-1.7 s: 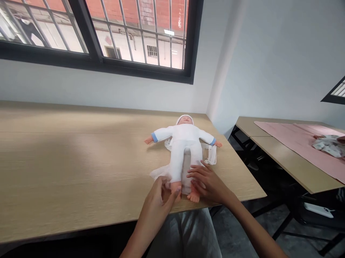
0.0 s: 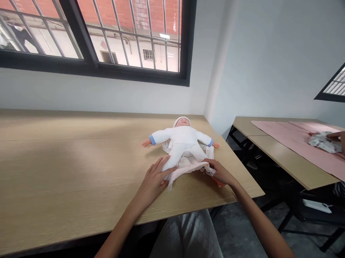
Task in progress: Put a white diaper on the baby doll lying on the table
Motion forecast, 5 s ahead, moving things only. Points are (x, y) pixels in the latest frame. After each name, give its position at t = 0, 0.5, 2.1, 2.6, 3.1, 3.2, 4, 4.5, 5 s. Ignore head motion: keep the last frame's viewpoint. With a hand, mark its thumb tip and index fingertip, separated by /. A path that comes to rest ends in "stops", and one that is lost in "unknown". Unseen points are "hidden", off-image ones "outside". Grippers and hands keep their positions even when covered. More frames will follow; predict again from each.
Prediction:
white diaper: (187, 164) (189, 163) (184, 144) (183, 147) (184, 146) (184, 146) (184, 146) (183, 141) (185, 136)
left hand: (163, 179)/(176, 168) (172, 172)/(179, 165) (173, 136)/(173, 138) (172, 142)/(172, 143) (163, 141)/(163, 144) (158, 137)/(160, 140) (168, 137)/(170, 139) (204, 144)/(201, 148) (201, 147)/(199, 149)
right hand: (205, 169)/(202, 171) (204, 164)/(202, 166) (196, 136)/(196, 137) (196, 138)/(196, 139) (198, 137)/(198, 139) (201, 136)/(200, 139) (197, 138)/(196, 139) (200, 156)/(199, 148) (199, 147)/(200, 146)

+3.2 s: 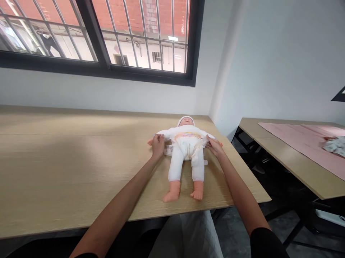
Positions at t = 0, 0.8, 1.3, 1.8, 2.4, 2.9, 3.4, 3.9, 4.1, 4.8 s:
left hand: (163, 136)/(164, 138) (172, 136)/(174, 138) (208, 144)/(205, 147) (205, 147)/(203, 149) (204, 151)/(205, 154) (205, 146)/(203, 149) (206, 139)/(207, 140) (204, 142)/(206, 144) (209, 142)/(206, 142) (207, 146)/(204, 148)
right hand: (205, 136)/(204, 139) (201, 138)/(200, 139) (204, 155)/(203, 148) (203, 147)/(204, 146) (203, 150)/(204, 146) (206, 151)/(206, 147) (213, 143)/(212, 140) (214, 139)/(215, 137) stops

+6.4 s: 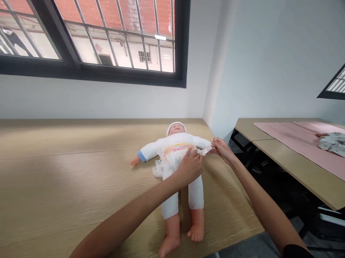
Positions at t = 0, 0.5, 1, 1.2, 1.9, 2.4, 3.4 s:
left hand: (201, 164)/(201, 161) (205, 164)/(204, 165) (209, 170)/(207, 164) stops
right hand: (211, 145)/(214, 143) (193, 144)/(193, 141) (184, 145)/(185, 141) (189, 140)/(186, 140) (194, 144)/(191, 142) (191, 148)/(190, 145) (190, 147)/(188, 144)

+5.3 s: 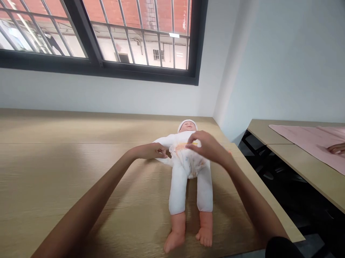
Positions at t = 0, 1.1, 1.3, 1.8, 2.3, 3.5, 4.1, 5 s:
left hand: (166, 156)/(162, 159) (158, 152)/(162, 149) (163, 150)/(164, 148) (167, 147)/(170, 145) (174, 146)/(176, 144) (176, 144)/(177, 143) (190, 145)/(187, 142) (187, 146)/(183, 144)
right hand: (186, 146)/(188, 147) (170, 161)/(174, 156) (166, 164)/(173, 154) (170, 158)/(173, 154) (174, 162)/(174, 153) (181, 157)/(180, 145) (181, 161)/(181, 148) (205, 148)/(201, 145)

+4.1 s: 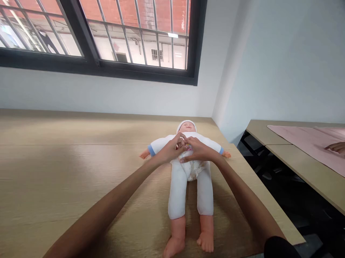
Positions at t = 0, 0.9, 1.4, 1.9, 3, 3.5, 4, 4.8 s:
left hand: (190, 146)/(187, 144) (186, 148)/(182, 146) (186, 146)/(182, 146) (185, 150)/(175, 150) (186, 149)/(182, 150) (184, 147)/(182, 145) (185, 147)/(184, 146) (185, 148)/(188, 148)
right hand: (180, 163)/(181, 150) (205, 149)/(201, 146) (200, 149)/(198, 146) (196, 151)/(198, 148) (196, 148)/(194, 147) stops

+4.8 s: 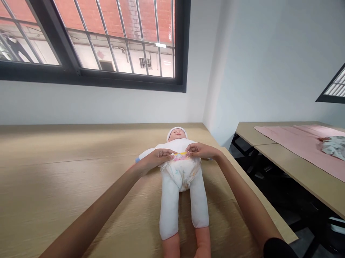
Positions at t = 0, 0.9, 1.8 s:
right hand: (186, 155)/(186, 156) (190, 157)/(189, 155) (194, 161)/(195, 156)

